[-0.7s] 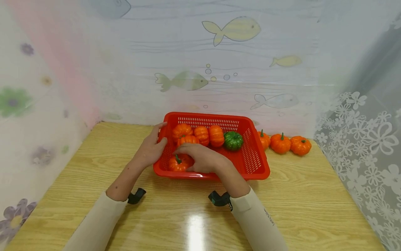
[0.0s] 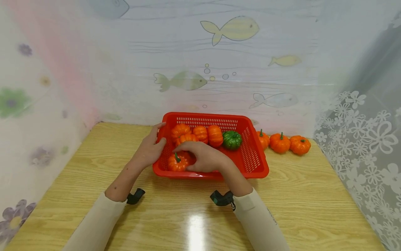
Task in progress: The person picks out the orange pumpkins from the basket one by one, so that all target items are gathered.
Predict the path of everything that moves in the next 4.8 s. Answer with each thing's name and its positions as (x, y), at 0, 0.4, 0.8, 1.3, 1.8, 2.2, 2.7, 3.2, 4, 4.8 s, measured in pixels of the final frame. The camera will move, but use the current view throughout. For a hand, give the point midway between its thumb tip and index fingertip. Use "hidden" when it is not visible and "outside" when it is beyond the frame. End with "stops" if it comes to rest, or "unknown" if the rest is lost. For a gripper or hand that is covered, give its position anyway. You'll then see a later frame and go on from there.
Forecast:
orange toy pumpkin: (179, 162) (179, 162) (179, 159) (187, 156) (206, 153) (220, 152) (240, 148) (258, 147) (274, 144) (271, 156)
right hand: (178, 162) (177, 162) (177, 156) (186, 154) (206, 153) (220, 152) (241, 147) (259, 147) (275, 142) (268, 154)

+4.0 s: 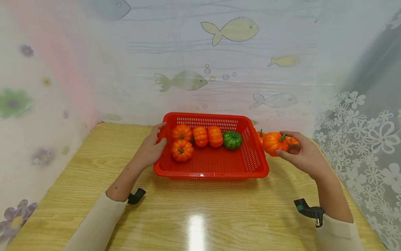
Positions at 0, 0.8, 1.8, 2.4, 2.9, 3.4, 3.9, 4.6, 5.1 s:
orange toy pumpkin: (275, 144) (272, 156) (270, 158) stops
right hand: (276, 142) (269, 154) (266, 156) (266, 145) (244, 146) (223, 149) (208, 150) (189, 149) (181, 151)

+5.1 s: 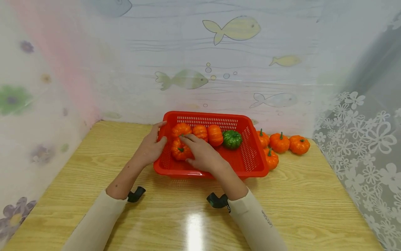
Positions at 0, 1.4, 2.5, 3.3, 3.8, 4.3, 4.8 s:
orange toy pumpkin: (182, 149) (187, 155) (209, 149) (237, 147) (256, 147) (276, 148) (290, 149)
right hand: (181, 150) (185, 154) (207, 149) (236, 148) (255, 148) (275, 149) (288, 149)

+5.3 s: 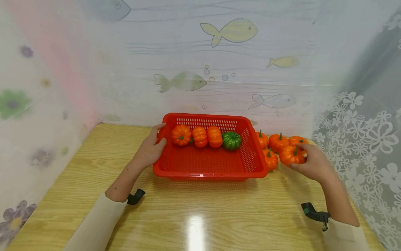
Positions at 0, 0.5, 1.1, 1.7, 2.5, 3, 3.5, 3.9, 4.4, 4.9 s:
right hand: (290, 155) (289, 161) (287, 161) (283, 149) (260, 136) (238, 129) (225, 131) (224, 128) (216, 129) (213, 133)

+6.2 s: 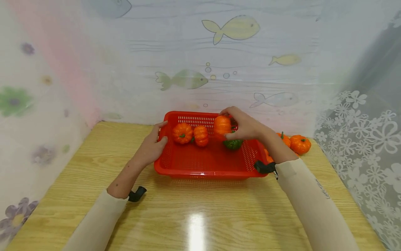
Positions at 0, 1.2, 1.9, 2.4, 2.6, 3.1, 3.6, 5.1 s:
orange toy pumpkin: (223, 128) (261, 137) (288, 144) (304, 149) (308, 151) (311, 156) (311, 162) (311, 164)
right hand: (221, 126) (257, 136) (287, 144) (300, 147) (303, 149) (308, 155) (307, 160) (275, 135)

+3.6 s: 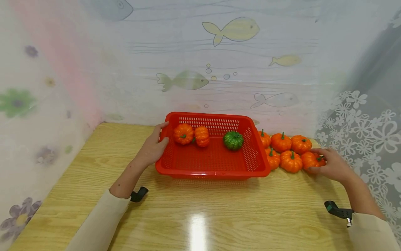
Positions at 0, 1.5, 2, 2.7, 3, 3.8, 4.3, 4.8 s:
right hand: (308, 160) (276, 135) (252, 126) (220, 123) (208, 124) (196, 134) (198, 136) (201, 137)

